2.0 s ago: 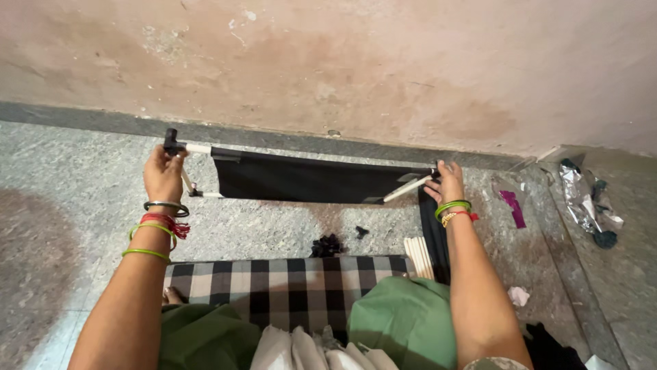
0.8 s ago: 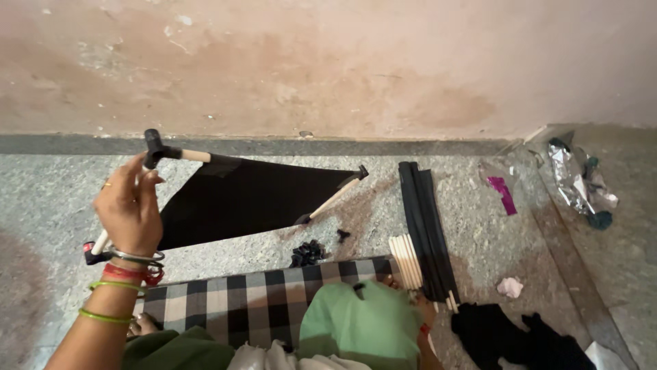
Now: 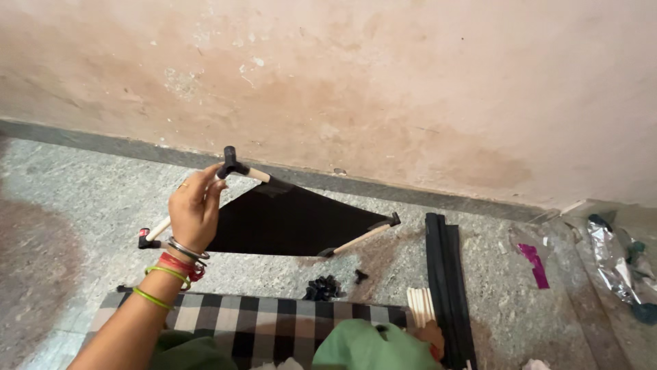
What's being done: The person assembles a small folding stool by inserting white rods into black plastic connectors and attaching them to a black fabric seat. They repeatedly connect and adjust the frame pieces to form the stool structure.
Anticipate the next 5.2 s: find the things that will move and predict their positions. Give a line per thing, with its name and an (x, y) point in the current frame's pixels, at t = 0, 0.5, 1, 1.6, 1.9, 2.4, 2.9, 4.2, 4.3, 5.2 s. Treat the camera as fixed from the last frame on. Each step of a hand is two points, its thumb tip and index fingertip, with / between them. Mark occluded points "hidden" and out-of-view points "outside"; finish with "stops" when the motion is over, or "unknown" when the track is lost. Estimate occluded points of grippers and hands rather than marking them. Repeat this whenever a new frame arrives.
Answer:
black fabric panel with rod frame: (282, 219) (275, 223) (256, 231) (256, 201) (247, 209) (265, 230) (269, 233) (261, 217) (264, 218) (269, 220)
short white rod: hidden (410, 188) (319, 176) (296, 198) (297, 191) (308, 179) (296, 179) (352, 157) (352, 157) (314, 183)
left hand: (222, 181)/(220, 166) (235, 184)/(235, 163) (237, 193)/(237, 174) (210, 187)/(219, 173) (213, 189)/(219, 174) (232, 190)/(226, 171) (227, 186)/(222, 168) (184, 178)/(174, 164) (188, 181)/(177, 163) (202, 179)/(199, 162)
right hand: (417, 324)/(430, 322) (416, 221)/(415, 205) (287, 212)/(317, 158) (300, 215)/(290, 205) (302, 207)/(290, 194) (315, 199)/(300, 182) (291, 192)/(290, 175) (364, 173)/(349, 159) (364, 174)/(349, 159) (325, 183)/(315, 181)

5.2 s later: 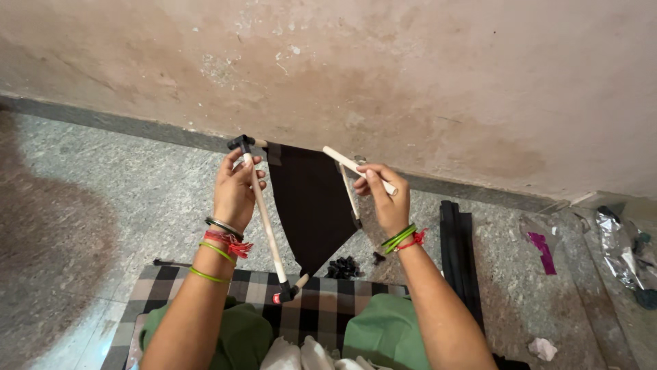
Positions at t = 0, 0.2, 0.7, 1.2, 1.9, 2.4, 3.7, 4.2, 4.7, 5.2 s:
black fabric panel with rod frame: (308, 206) (311, 205) (326, 205) (327, 206) (327, 204) (329, 206) (301, 182) (302, 173) (288, 181) (279, 178)
short white rod: (359, 171) (357, 170) (359, 167) (360, 170) (357, 180) (361, 186) (402, 145) (381, 145) (317, 176) (305, 185)
left hand: (248, 165)/(243, 149) (254, 165)/(251, 149) (276, 171)/(274, 147) (279, 170)/(277, 146) (280, 172)/(278, 147) (291, 180)/(281, 146) (296, 180)/(302, 172) (274, 164)/(273, 158) (275, 168)/(275, 142) (255, 156)/(255, 135)
right hand: (370, 171)/(359, 169) (368, 171)/(358, 170) (365, 170)/(356, 169) (362, 175)/(355, 173) (358, 175)/(354, 172) (359, 172)/(358, 174) (413, 161)/(405, 148) (383, 172)/(392, 151) (331, 197)/(328, 176) (324, 205)/(320, 185)

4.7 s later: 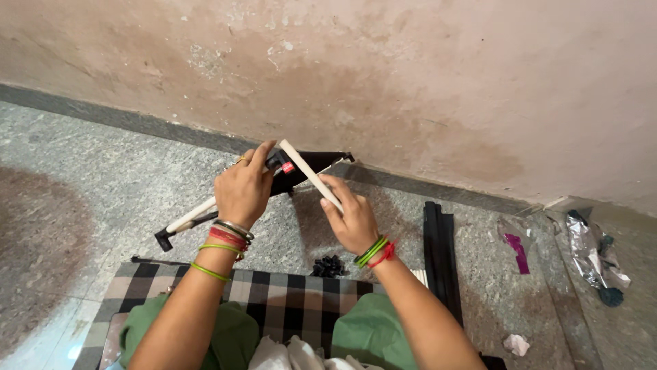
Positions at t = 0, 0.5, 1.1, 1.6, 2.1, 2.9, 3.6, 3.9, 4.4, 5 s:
black fabric panel with rod frame: (282, 180) (273, 176) (280, 177) (286, 181) (295, 176) (295, 187) (304, 185) (313, 186) (308, 188) (316, 193)
short white rod: (312, 177) (300, 185) (311, 192) (314, 211) (336, 213) (366, 84) (357, 77) (370, 88) (370, 85) (378, 95)
left hand: (270, 167)/(271, 141) (249, 153)/(251, 132) (280, 177)/(269, 150) (278, 197)/(279, 160) (282, 196)/(291, 156) (258, 177)/(260, 184) (265, 179)/(268, 187) (276, 186)/(278, 192) (276, 185)/(278, 191) (270, 189)/(276, 196)
right hand: (324, 198)/(322, 177) (318, 205)/(315, 186) (338, 220)/(327, 192) (327, 232)/(318, 209) (340, 222)/(330, 203) (506, 204)/(498, 200) (409, 325)/(416, 325) (403, 325)/(413, 324) (396, 318)/(411, 317) (403, 322)/(416, 320)

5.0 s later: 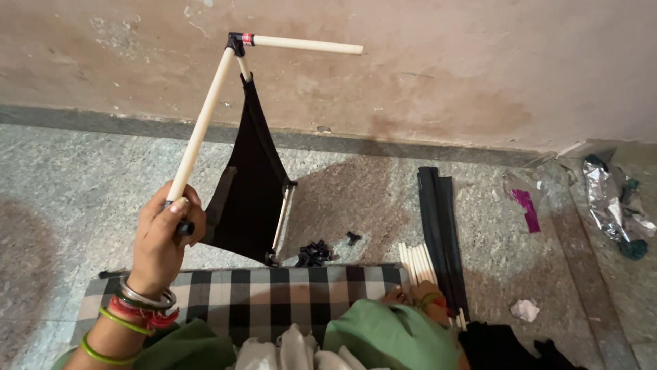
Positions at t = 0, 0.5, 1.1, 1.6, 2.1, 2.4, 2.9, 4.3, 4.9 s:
black fabric panel with rod frame: (249, 190) (243, 188) (235, 193) (231, 200) (221, 198) (223, 175) (196, 197) (195, 194) (198, 199)
short white rod: (307, 45) (291, 40) (282, 36) (276, 43) (280, 40) (288, 11) (294, 75) (295, 69) (304, 75)
short white rod: hidden hidden hidden hidden hidden (443, 181) (225, 233) (239, 217) (224, 272)
short white rod: hidden hidden hidden hidden hidden (451, 199) (258, 232) (300, 175) (251, 233)
short white rod: hidden hidden hidden hidden hidden (457, 205) (264, 226) (310, 169) (257, 224)
left hand: (180, 200)/(195, 204) (163, 192)/(182, 199) (163, 193)/(182, 198) (164, 196)/(182, 202) (159, 185)/(174, 190) (133, 176)/(160, 171) (128, 169)/(167, 173) (161, 181)/(180, 179) (172, 187)/(189, 187)
right hand: (405, 296)/(420, 292) (410, 290)/(423, 288) (417, 288)/(426, 288) (420, 285)/(426, 287) (424, 279)/(422, 281) (441, 242)/(426, 236) (274, 256)/(268, 255) (300, 217)/(299, 214) (263, 247)/(266, 227)

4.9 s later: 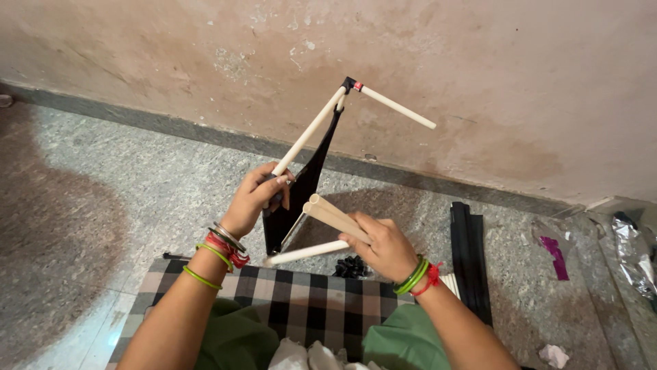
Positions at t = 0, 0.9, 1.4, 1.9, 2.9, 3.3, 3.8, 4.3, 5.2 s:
black fabric panel with rod frame: (298, 190) (294, 187) (293, 185) (304, 186) (321, 191) (343, 183) (302, 183) (262, 177) (333, 173)
short white rod: (398, 107) (392, 104) (385, 99) (408, 117) (439, 155) (475, 197) (405, 213) (352, 226) (315, 246)
short white rod: (310, 252) (331, 205) (309, 214) (316, 226) (349, 267) (376, 275) (450, 242) (413, 177) (314, 323)
short white rod: (335, 223) (407, 191) (315, 243) (329, 224) (319, 224) (339, 206) (496, 182) (438, 157) (359, 190)
short white rod: (341, 217) (410, 181) (313, 256) (337, 221) (324, 220) (350, 205) (514, 182) (447, 158) (358, 183)
left hand: (282, 178)/(291, 180) (276, 176)/(285, 178) (270, 171)/(281, 173) (278, 180)/(294, 176) (307, 204)/(309, 193) (320, 212)/(320, 178) (220, 205)/(217, 199) (202, 153)/(207, 148) (305, 181)/(287, 161)
right hand: (344, 235)/(347, 220) (385, 198)/(383, 196) (346, 243)/(338, 217) (334, 245)/(332, 230) (332, 251)/(335, 242) (348, 226)/(347, 218) (440, 195)/(453, 206) (429, 171)/(432, 167) (339, 202)/(356, 204)

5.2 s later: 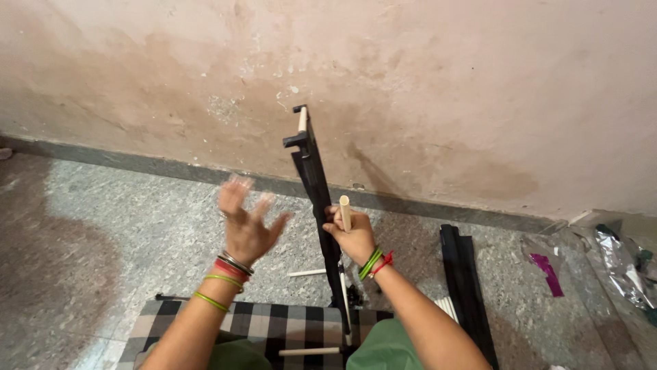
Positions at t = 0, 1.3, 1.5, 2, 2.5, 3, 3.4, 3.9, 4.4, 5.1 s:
black fabric panel with rod frame: (320, 200) (263, 204) (262, 204) (263, 202) (275, 205) (285, 199) (296, 193) (274, 180) (282, 179) (288, 189)
short white rod: (307, 272) (273, 251) (273, 249) (269, 250) (271, 262) (272, 263) (272, 252) (264, 264) (265, 274) (280, 289)
short white rod: (309, 351) hidden hidden hidden hidden (328, 215) (333, 215) (301, 203) (301, 212) (310, 224)
short white rod: (346, 216) (315, 206) (314, 204) (321, 200) (335, 202) (351, 197) (386, 179) (359, 127) (360, 128) (365, 130)
short white rod: (345, 209) (335, 206) (338, 208) (349, 209) (343, 215) (384, 194) (417, 177) (309, 234) (302, 231) (303, 236)
left hand: (292, 209)/(272, 191) (245, 184)/(253, 167) (247, 186)/(253, 167) (248, 185)/(253, 167) (266, 198)/(273, 179) (278, 208)/(281, 180) (249, 218)/(256, 205) (254, 199)/(261, 178) (270, 205)/(281, 198) (276, 212)/(279, 212)
right hand: (328, 228)/(344, 229) (332, 223)/(335, 218) (331, 221)/(333, 214) (338, 219)/(343, 214) (350, 225)/(350, 208) (365, 216)/(365, 211) (411, 187)/(411, 192) (322, 241)/(319, 229) (313, 243)/(312, 227) (322, 248)/(309, 229)

